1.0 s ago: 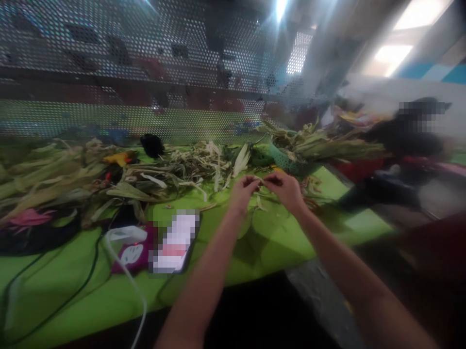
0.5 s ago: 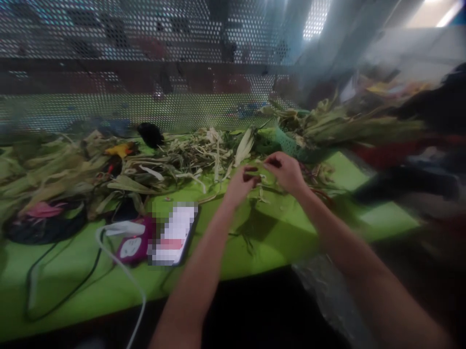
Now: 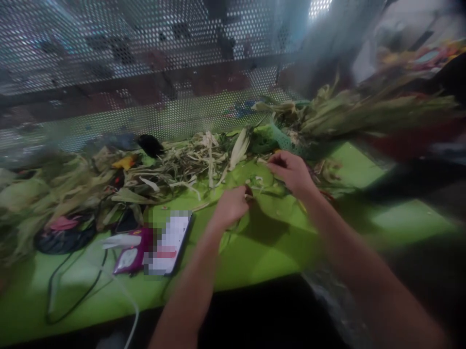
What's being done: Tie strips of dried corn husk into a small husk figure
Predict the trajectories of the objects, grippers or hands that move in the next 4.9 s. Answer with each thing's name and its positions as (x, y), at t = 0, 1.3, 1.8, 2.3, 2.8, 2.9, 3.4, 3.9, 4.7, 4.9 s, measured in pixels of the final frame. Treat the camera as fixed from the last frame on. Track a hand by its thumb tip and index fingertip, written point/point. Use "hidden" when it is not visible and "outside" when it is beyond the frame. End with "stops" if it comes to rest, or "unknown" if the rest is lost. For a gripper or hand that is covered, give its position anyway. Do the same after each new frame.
small corn husk figure: (264, 162) (253, 179) (254, 179) (255, 178) (252, 178) (252, 178) (254, 178) (253, 180) (248, 176) (252, 175)
left hand: (253, 203)/(253, 197) (255, 180)/(251, 180) (251, 177)/(251, 179) (250, 178)/(250, 180) (248, 178)/(248, 180) (248, 179)/(249, 181) (251, 182)/(250, 183) (254, 183)/(253, 183) (246, 179)/(246, 181) (249, 180)/(246, 177)
right hand: (266, 165)/(269, 165) (257, 176)/(259, 176) (254, 178)/(258, 180) (255, 181)/(258, 182) (256, 177)/(261, 181) (257, 177)/(259, 180) (256, 175)/(260, 176) (255, 179)/(259, 182) (249, 182)/(252, 182) (251, 179)/(256, 181)

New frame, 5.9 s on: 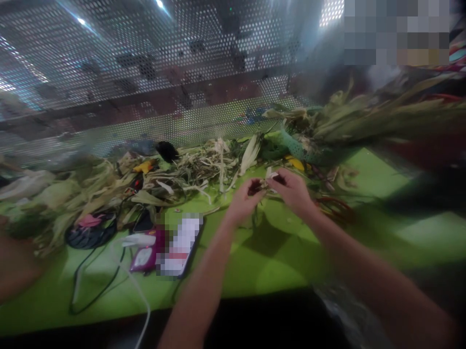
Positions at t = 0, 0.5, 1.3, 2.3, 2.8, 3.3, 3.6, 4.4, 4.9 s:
small corn husk figure: (267, 180) (261, 180) (264, 181) (263, 181) (261, 182) (263, 182) (251, 179) (246, 183) (244, 181)
left hand: (266, 192)/(264, 183) (261, 185)/(259, 186) (262, 189)/(262, 189) (262, 187)/(262, 190) (261, 185)/(262, 185) (263, 187)/(262, 187) (252, 182)/(252, 184) (244, 175)/(241, 176) (243, 174)/(240, 175)
right hand: (268, 181)/(275, 186) (264, 184)/(268, 184) (270, 183)/(268, 184) (265, 184)/(268, 186) (265, 183)/(265, 187) (264, 183)/(266, 186) (286, 178)/(280, 176) (321, 168)/(318, 167) (322, 150)/(326, 145)

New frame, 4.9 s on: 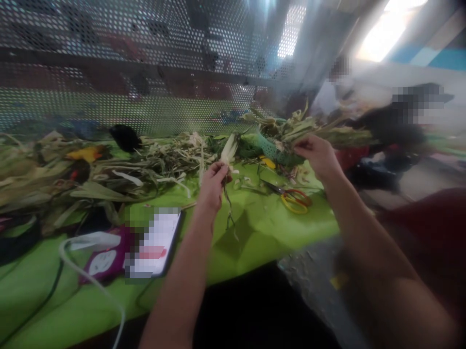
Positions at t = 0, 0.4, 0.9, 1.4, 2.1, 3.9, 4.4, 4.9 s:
small corn husk figure: (230, 173) (257, 184) (241, 180) (237, 182) (231, 180) (250, 178) (251, 179) (237, 174)
scissors with yellow and orange handles: (286, 195) (286, 195) (286, 195) (284, 194) (273, 190) (297, 193) stops
left hand: (231, 166)/(226, 167) (260, 184)/(257, 185) (244, 179)/(239, 181) (239, 180)/(236, 182) (234, 179)/(232, 180) (248, 180)/(247, 180) (252, 182)/(253, 183) (242, 173)/(244, 170)
right hand: (292, 151)/(294, 147) (269, 156)/(271, 153) (268, 175)/(265, 175) (295, 202)/(288, 192) (276, 198)/(272, 187) (228, 225)/(220, 224) (178, 260)/(174, 259) (230, 176)/(227, 170)

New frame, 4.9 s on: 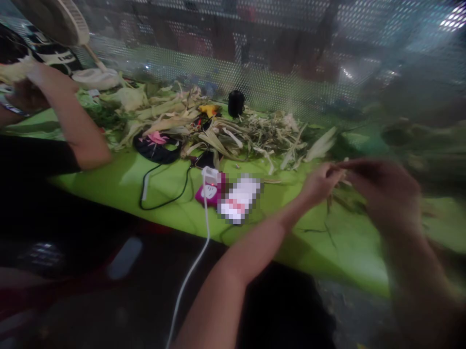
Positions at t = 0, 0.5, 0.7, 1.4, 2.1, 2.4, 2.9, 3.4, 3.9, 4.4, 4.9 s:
small corn husk figure: (342, 173) (342, 168) (342, 173) (339, 179) (334, 178) (332, 185) (335, 175) (324, 178) (347, 184) (326, 179) (341, 180)
left hand: (340, 173)/(343, 171) (343, 171)/(338, 172) (343, 176)/(337, 176) (343, 180)/(333, 179) (333, 181)/(323, 179) (326, 190)/(324, 191) (333, 176)/(329, 171) (322, 180)/(321, 175) (348, 187)/(336, 180) (322, 181)/(325, 177) (343, 181)/(327, 168)
right hand: (348, 172)/(344, 164) (344, 180)/(338, 169) (348, 179)/(342, 171) (341, 178)/(340, 178) (352, 179)/(347, 178) (344, 184)/(337, 186) (339, 180)/(338, 180) (334, 183)/(327, 188) (344, 181)/(343, 183) (335, 182)/(327, 187) (341, 180)/(339, 182)

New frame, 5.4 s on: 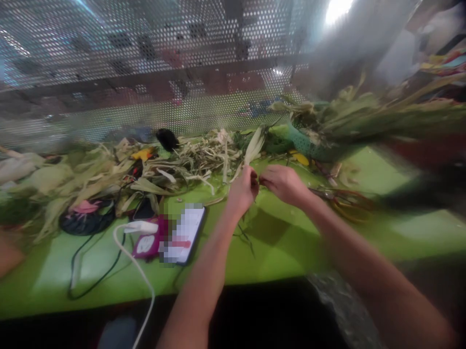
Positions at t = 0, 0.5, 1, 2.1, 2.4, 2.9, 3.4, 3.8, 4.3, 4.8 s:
left hand: (257, 187)/(256, 179) (254, 176)/(243, 171) (267, 190)/(259, 179) (256, 185)/(262, 176) (253, 185)/(259, 182) (259, 183)/(255, 186) (258, 179)/(252, 182) (254, 186)/(254, 188) (253, 180)/(248, 183) (253, 178)/(247, 182)
right hand: (263, 181)/(264, 187) (262, 180)/(261, 181) (265, 181)/(267, 182) (262, 174)/(265, 177) (259, 178)/(262, 180) (259, 181)/(260, 182) (260, 182)/(262, 180) (259, 186)/(258, 185) (258, 184)/(258, 183) (258, 181)/(258, 179)

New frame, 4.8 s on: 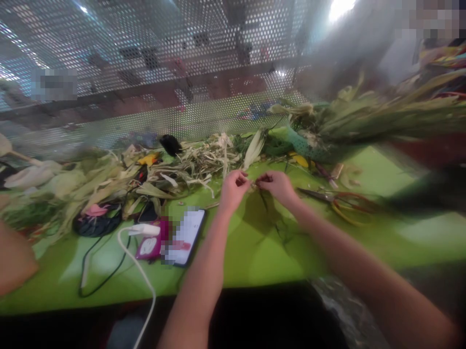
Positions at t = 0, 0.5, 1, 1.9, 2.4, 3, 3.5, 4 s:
left hand: (251, 181)/(246, 185) (248, 178)/(243, 183) (256, 187)/(251, 190) (259, 196)/(255, 177) (253, 192)/(253, 188) (255, 189)/(253, 188) (256, 186)/(251, 186) (252, 186)/(248, 185)

